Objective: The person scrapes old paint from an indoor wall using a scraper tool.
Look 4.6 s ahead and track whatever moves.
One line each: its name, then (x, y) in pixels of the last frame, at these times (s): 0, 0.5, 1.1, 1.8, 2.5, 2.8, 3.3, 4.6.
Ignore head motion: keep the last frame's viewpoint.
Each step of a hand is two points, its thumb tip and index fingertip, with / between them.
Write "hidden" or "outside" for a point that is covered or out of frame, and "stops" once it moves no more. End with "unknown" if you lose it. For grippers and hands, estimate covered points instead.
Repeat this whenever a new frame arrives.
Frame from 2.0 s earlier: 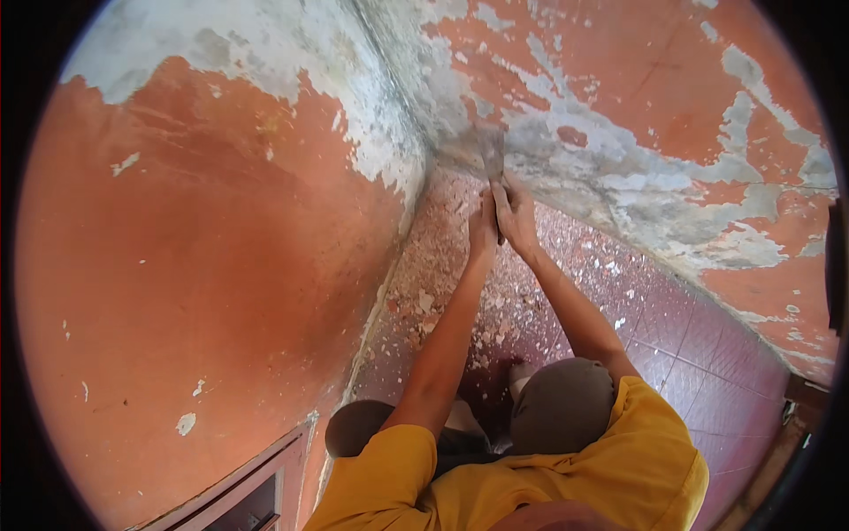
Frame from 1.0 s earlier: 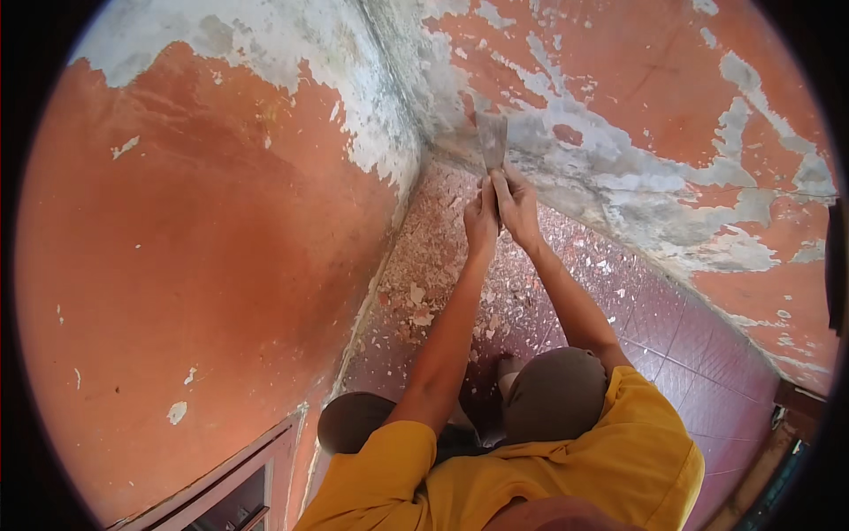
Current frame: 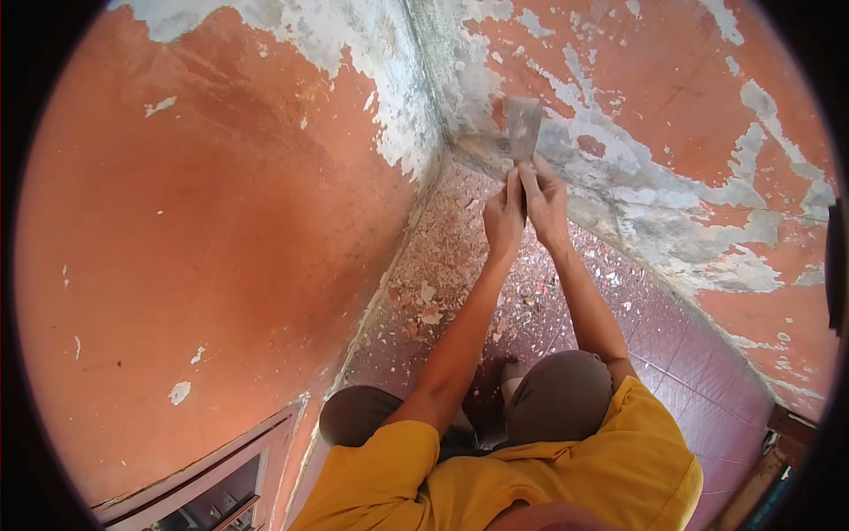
metal paint scraper with dark handle: (521, 151) (524, 157) (522, 176) (538, 171) (536, 154) (562, 184) (558, 169) (556, 161)
left hand: (511, 167)/(526, 197) (516, 173)/(528, 202) (520, 190)/(538, 215) (528, 187)/(546, 218) (529, 179)/(554, 210) (553, 208)/(580, 238) (563, 196)/(586, 215) (559, 192)/(584, 208)
right hand: (524, 159)/(514, 148) (528, 168)/(519, 153) (527, 184)/(521, 168) (535, 180)/(529, 167) (540, 169)/(537, 146) (564, 194)/(561, 182) (559, 174)/(559, 165) (559, 173)/(554, 157)

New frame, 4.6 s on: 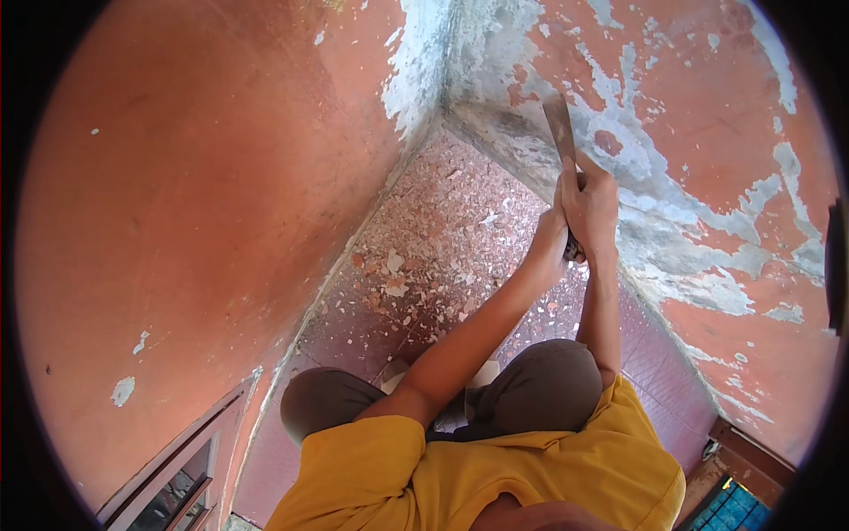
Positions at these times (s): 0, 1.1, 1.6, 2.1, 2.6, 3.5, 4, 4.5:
metal paint scraper with dark handle: (565, 150) (508, 153) (510, 130) (511, 139) (504, 146) (502, 137) (506, 117) (515, 113)
left hand: (562, 182)/(582, 203) (493, 175)/(504, 187) (494, 150)/(503, 168) (497, 156)/(502, 179) (489, 158)/(497, 186) (488, 156)/(492, 181) (488, 139)/(494, 168) (496, 132)/(500, 157)
right hand: (569, 163)/(565, 146) (502, 166)/(501, 156) (503, 145)/(502, 132) (506, 144)/(504, 141) (499, 150)/(496, 143) (499, 143)/(495, 134) (502, 126)/(493, 121) (510, 122)/(502, 116)

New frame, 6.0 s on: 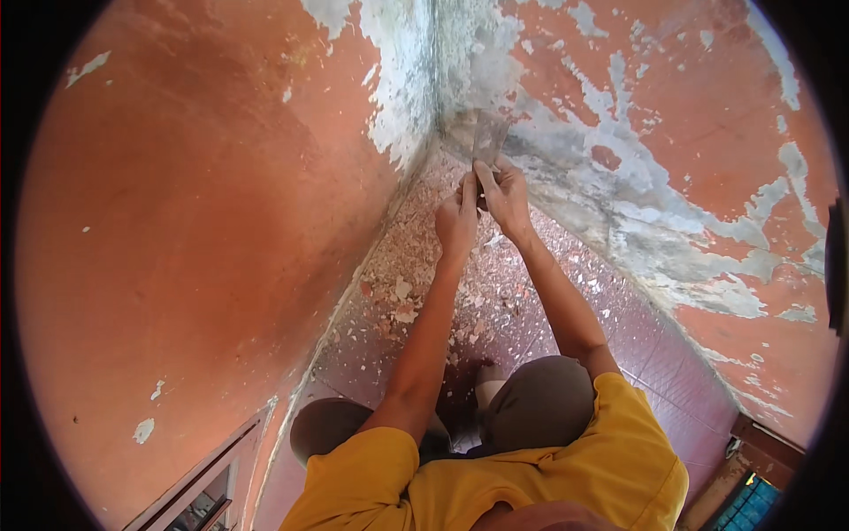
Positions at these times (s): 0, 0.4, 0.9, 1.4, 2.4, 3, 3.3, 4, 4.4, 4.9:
metal paint scraper with dark handle: (484, 155) (488, 150) (490, 159) (494, 142) (497, 151) (512, 145) (520, 151) (518, 123) (497, 127) (492, 109)
left hand: (472, 176)/(481, 205) (473, 171)/(482, 198) (477, 179)/(482, 203) (480, 162)/(488, 188) (484, 171)/(490, 188) (499, 161)/(502, 185) (504, 167)/(505, 191) (500, 144)/(505, 170) (485, 148)/(490, 170) (478, 127)/(484, 149)
right hand: (480, 163)/(474, 159) (480, 161)/(473, 163) (484, 168)/(477, 165) (488, 151)/(479, 150) (495, 161)/(487, 171) (507, 151)/(494, 162) (513, 156)/(499, 150) (512, 131)/(500, 140) (495, 132)/(484, 141) (489, 115)/(472, 118)

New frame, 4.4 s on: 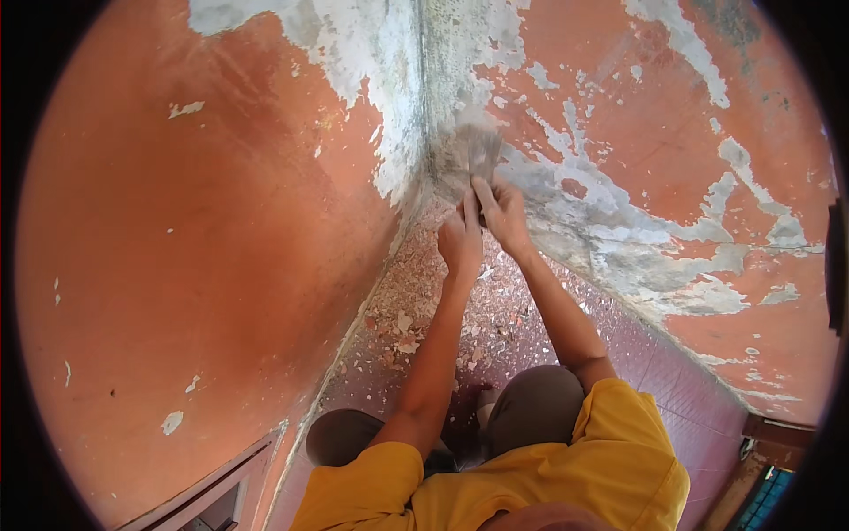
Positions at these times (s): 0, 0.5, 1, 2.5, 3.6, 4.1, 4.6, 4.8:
metal paint scraper with dark handle: (480, 170) (475, 155) (463, 149) (482, 189) (483, 201) stops
left hand: (471, 189)/(477, 208) (465, 171)/(471, 190) (449, 170)/(457, 191) (473, 209)/(482, 226) (474, 220)/(478, 236) (477, 222)/(479, 242) (470, 222)/(478, 237) (476, 218)/(482, 233)
right hand: (478, 175)/(470, 183) (473, 161)/(459, 164) (458, 157)/(446, 154) (479, 197)/(470, 209) (479, 208)/(474, 217) stops

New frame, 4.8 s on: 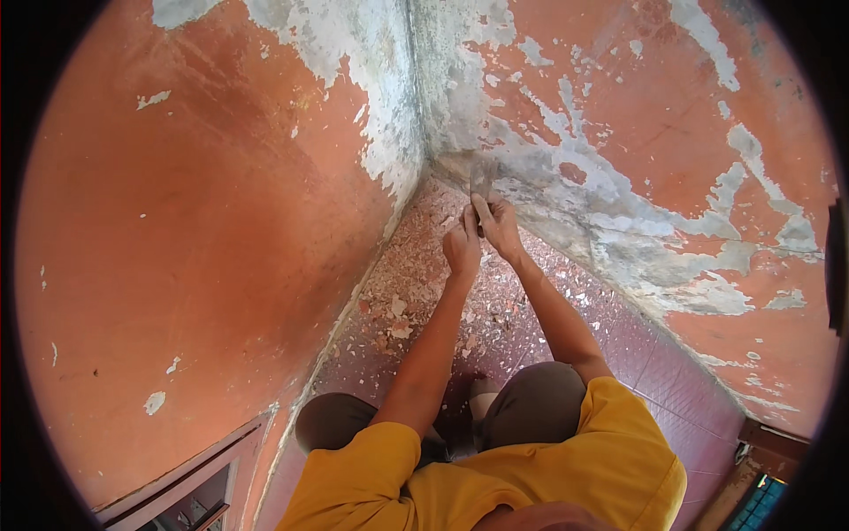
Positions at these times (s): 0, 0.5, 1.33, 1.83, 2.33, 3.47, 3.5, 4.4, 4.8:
metal paint scraper with dark handle: (480, 189) (474, 186) (475, 182) (478, 157) (484, 166) (485, 186) (484, 190) (501, 178) (505, 186)
left hand: (471, 202)/(477, 218) (462, 208)/(470, 228) (462, 203)/(471, 219) (466, 185)/(474, 202) (470, 196)/(475, 212) (474, 196)/(481, 212) (474, 204)/(481, 220) (484, 209)/(489, 227) (493, 202)/(496, 219)
right hand: (478, 190)/(473, 200) (469, 196)/(461, 203) (470, 191)/(461, 199) (474, 174)/(464, 181) (478, 186)/(471, 195) (482, 182)/(472, 191) (480, 191)/(472, 203) (499, 187)/(487, 200) (501, 192)/(488, 191)

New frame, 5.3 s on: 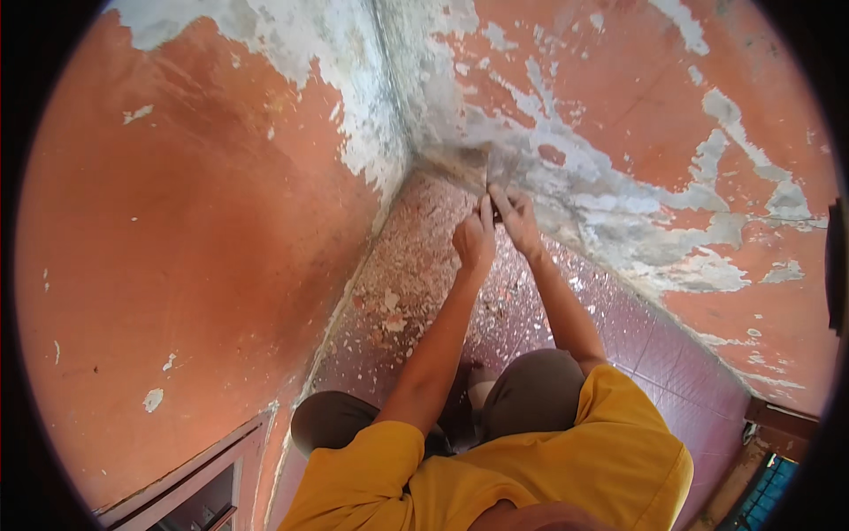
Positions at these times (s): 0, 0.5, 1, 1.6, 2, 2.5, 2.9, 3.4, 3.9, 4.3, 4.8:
metal paint scraper with dark handle: (499, 179) (502, 163) (503, 161) (496, 149) (488, 135) (493, 153) (496, 156) (483, 134) (483, 137) (488, 144) (473, 129)
left hand: (489, 196)/(489, 214) (489, 186)/(493, 208) (491, 184)/(503, 206) (485, 173)/(497, 200) (477, 159)/(490, 182) (480, 177)/(488, 199) (480, 177)/(489, 205) (470, 158)/(486, 185) (469, 163)/(482, 184) (474, 170)/(486, 197) (460, 158)/(476, 183)
right hand: (494, 188)/(484, 199) (499, 185)/(488, 197) (500, 181)/(490, 198) (492, 157)/(483, 175) (482, 143)/(471, 141) (486, 162)/(479, 182) (489, 161)/(481, 181) (478, 149)/(475, 172) (475, 147)/(468, 150) (480, 154)/(474, 158) (466, 136)/(462, 152)

